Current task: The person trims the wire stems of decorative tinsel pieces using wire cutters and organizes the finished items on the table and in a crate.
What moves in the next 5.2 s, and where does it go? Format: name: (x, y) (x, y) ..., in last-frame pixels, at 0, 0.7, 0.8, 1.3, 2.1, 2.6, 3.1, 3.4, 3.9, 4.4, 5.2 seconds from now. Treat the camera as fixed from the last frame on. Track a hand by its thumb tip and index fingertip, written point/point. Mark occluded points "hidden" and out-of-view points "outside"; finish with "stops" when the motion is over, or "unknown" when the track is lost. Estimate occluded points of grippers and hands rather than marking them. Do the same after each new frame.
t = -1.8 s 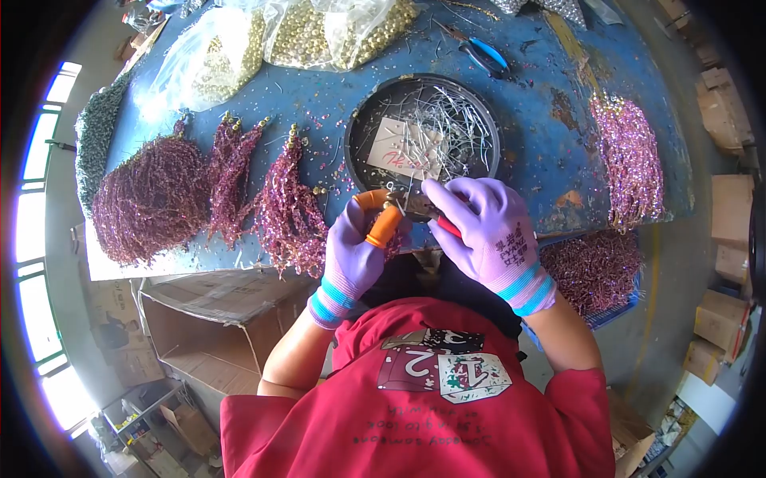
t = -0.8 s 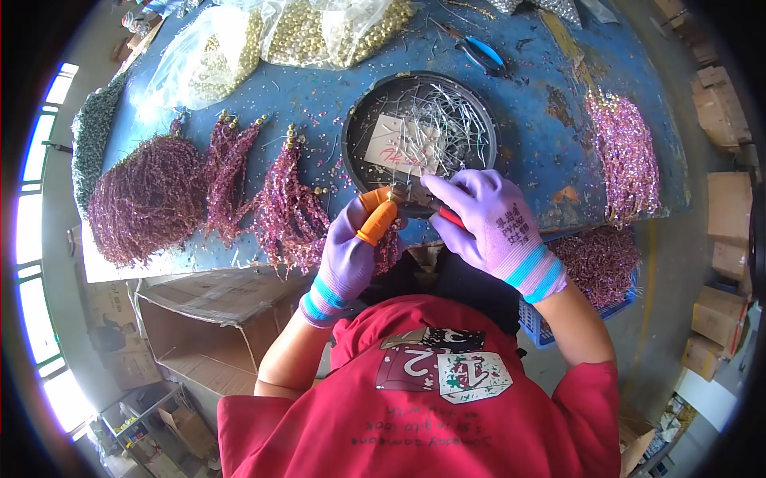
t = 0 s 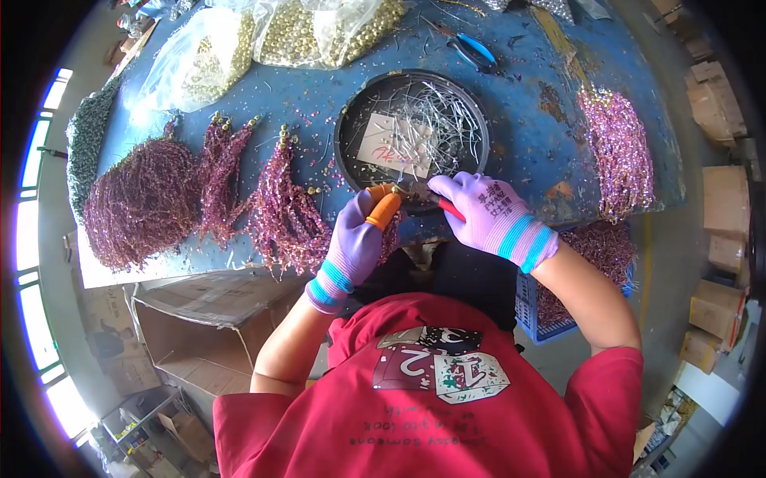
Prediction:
red-handled wire cutters: (438, 201) (424, 175) (423, 179) (435, 174) (415, 193) (412, 203) (405, 196) (416, 195) (415, 179) (422, 157) (337, 132)
pink tinsel bunch with gold beads: (389, 237) (377, 247) (375, 249) (318, 270) (326, 242) (349, 246) (355, 245) (360, 243) (364, 237) (345, 240) (308, 266)
loose pink tinsel sprigs: (284, 209) (284, 209) (284, 209) (284, 209) (284, 209) (284, 209) (284, 209) (284, 209) (284, 209) (284, 209) (324, 198)
left hand: (393, 199)/(400, 195) (392, 212)/(407, 226) (393, 218)/(407, 234) (333, 258)/(337, 246) (321, 193)/(320, 173) (344, 197)/(353, 184) (360, 201)/(364, 195) (365, 197)/(372, 187) (359, 185)/(374, 172) (317, 207)/(332, 173) (296, 241)/(297, 231)
right hand: (448, 212)/(438, 185) (415, 196)/(405, 178) (417, 200)/(405, 182) (428, 205)/(413, 177) (412, 218)/(407, 177) (418, 206)/(406, 167) (414, 202)/(398, 166) (417, 199)/(411, 174) (413, 189)/(413, 166) (407, 180)/(398, 156) (324, 164)/(325, 151)

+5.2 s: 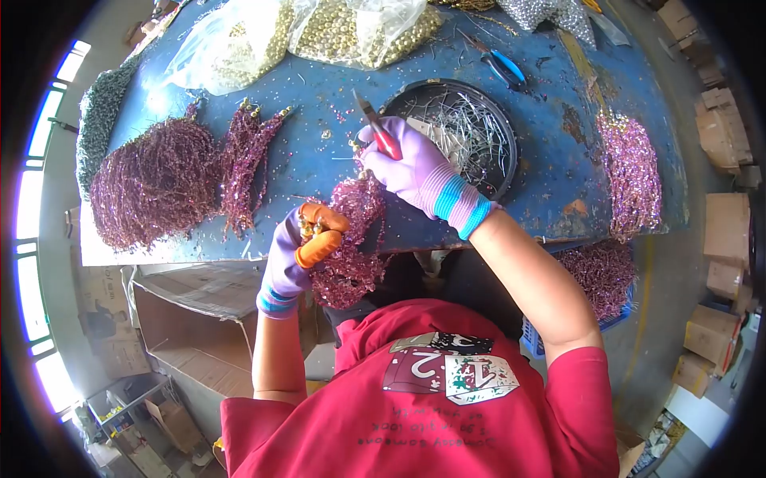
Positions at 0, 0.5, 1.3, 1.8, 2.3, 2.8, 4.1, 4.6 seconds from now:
red-handled wire cutters: (379, 131) (417, 138) (434, 150) (445, 202) (440, 200) (445, 184) (452, 203) (449, 173)
pink tinsel bunch with gold beads: (341, 261) (288, 243) (385, 243) (391, 241) (395, 243) stops
loose pink tinsel sprigs: (360, 195) (357, 197) (363, 170) stops
left hand: (331, 234)/(332, 224) (222, 208)/(244, 171) (387, 197)/(397, 177) (392, 196)/(397, 177) (389, 200)/(392, 179) (385, 193)/(391, 178) (399, 197)/(410, 189) (393, 195)/(413, 193)
right hand: (363, 161)/(364, 149) (402, 164)/(394, 140) (425, 174)/(424, 141) (450, 209)/(445, 168) (446, 203)/(439, 164) (444, 190)/(445, 156) (456, 210)/(454, 188) (440, 185)/(434, 167)

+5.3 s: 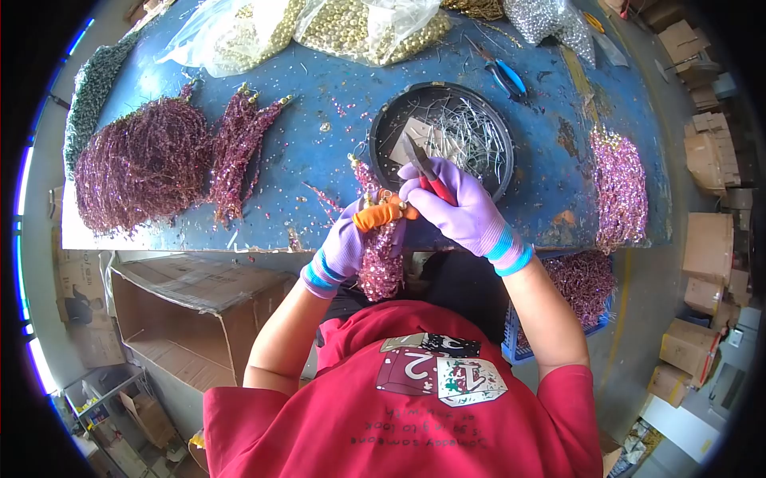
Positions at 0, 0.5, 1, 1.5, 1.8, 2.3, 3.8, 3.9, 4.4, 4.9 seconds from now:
red-handled wire cutters: (427, 174) (470, 185) (496, 190) (469, 189) (472, 191) (456, 173) (445, 207) (445, 207) (458, 187) (460, 196)
pink tinsel bunch with gold beads: (381, 256) (332, 230) (333, 228) (412, 239) (408, 236) (403, 269) (411, 252) (411, 253) (411, 263) (408, 276)
left hand: (399, 225)/(406, 206) (340, 170)/(317, 154) (351, 160)/(332, 147) (430, 242)/(423, 223) (427, 240)/(423, 221) (429, 231)/(425, 210) (407, 209)/(413, 194) (406, 206)/(413, 193) (410, 225)/(427, 214) (423, 256)/(432, 234)
right hand: (413, 199)/(404, 181) (460, 200)/(454, 174) (479, 196)/(472, 178) (451, 204)/(446, 186) (453, 205)/(447, 190) (443, 190)/(435, 179) (441, 212)/(447, 190) (441, 211)/(447, 191) (445, 200)/(439, 182) (444, 213)/(434, 193)

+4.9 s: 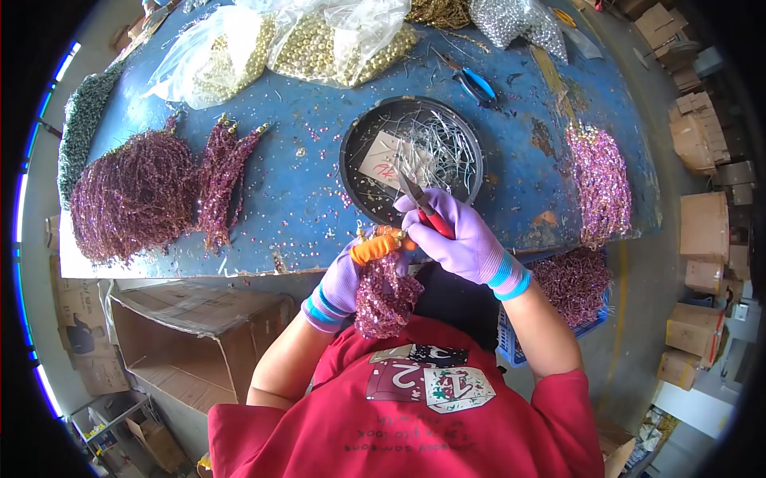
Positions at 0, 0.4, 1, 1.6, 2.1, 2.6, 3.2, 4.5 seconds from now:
red-handled wire cutters: (426, 209) (416, 245) (451, 277) (451, 249) (689, 223) (631, 159) (664, 163) (517, 207)
pink tinsel bunch with gold beads: (385, 290) (382, 295) (414, 288) (449, 263) (657, 253) (618, 187) hidden hidden
left hand: (398, 269)/(406, 248) (399, 257)/(413, 249) (391, 266)/(387, 226) (455, 254)/(445, 196) (317, 209)/(329, 188) (292, 236)/(289, 217) (230, 191)/(219, 177) (207, 140)/(195, 137)
right hand: (411, 227)/(402, 209) (419, 244)/(407, 225) (411, 315)/(434, 242) (418, 286)/(441, 225) (667, 241)/(670, 222) (622, 163)/(627, 153) (656, 167)/(664, 157) (511, 209)/(517, 183)

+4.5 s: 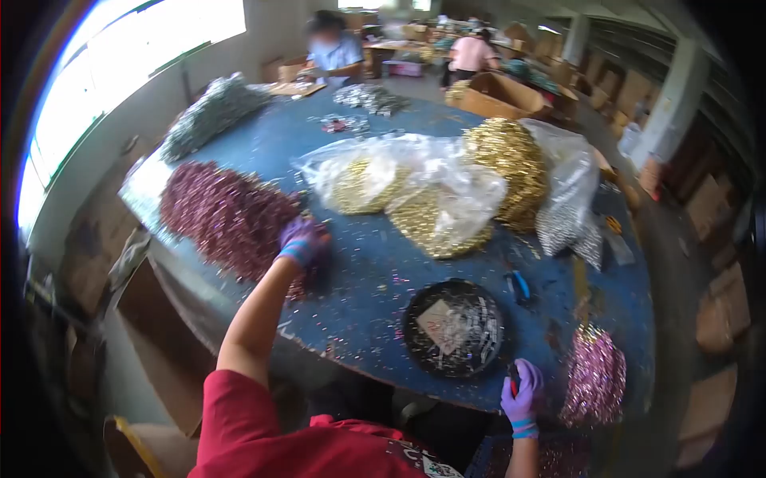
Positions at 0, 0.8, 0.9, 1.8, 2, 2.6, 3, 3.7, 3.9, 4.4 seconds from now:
large bundle of dark pink tinsel: (230, 219) (239, 225) (241, 227) (255, 237) (255, 237) (247, 236) (250, 248) (272, 263) (276, 267) (267, 263)
left hand: (326, 236)/(316, 226) (222, 164)/(207, 171) (231, 172)/(217, 180) (272, 181)/(263, 182) (267, 177)/(260, 185) (251, 175)/(238, 182) (254, 187)/(254, 193) (267, 198)/(280, 193) (275, 204)/(274, 183) (262, 201)/(270, 191)

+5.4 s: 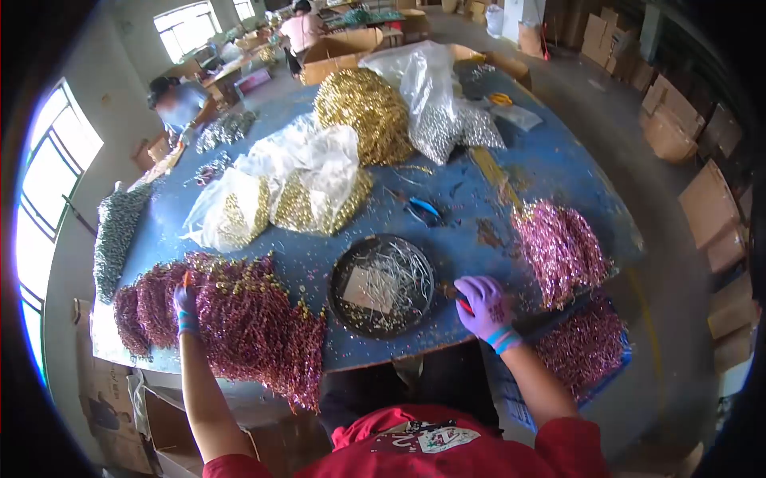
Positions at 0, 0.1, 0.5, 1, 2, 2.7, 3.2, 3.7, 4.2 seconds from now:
right hand: (462, 302)/(461, 282) (461, 301)/(461, 283) (462, 301)/(461, 281) (460, 301)/(460, 278) (414, 444)/(402, 424) outside/(403, 465) outside/(385, 468) outside/(419, 464) outside/(428, 468)

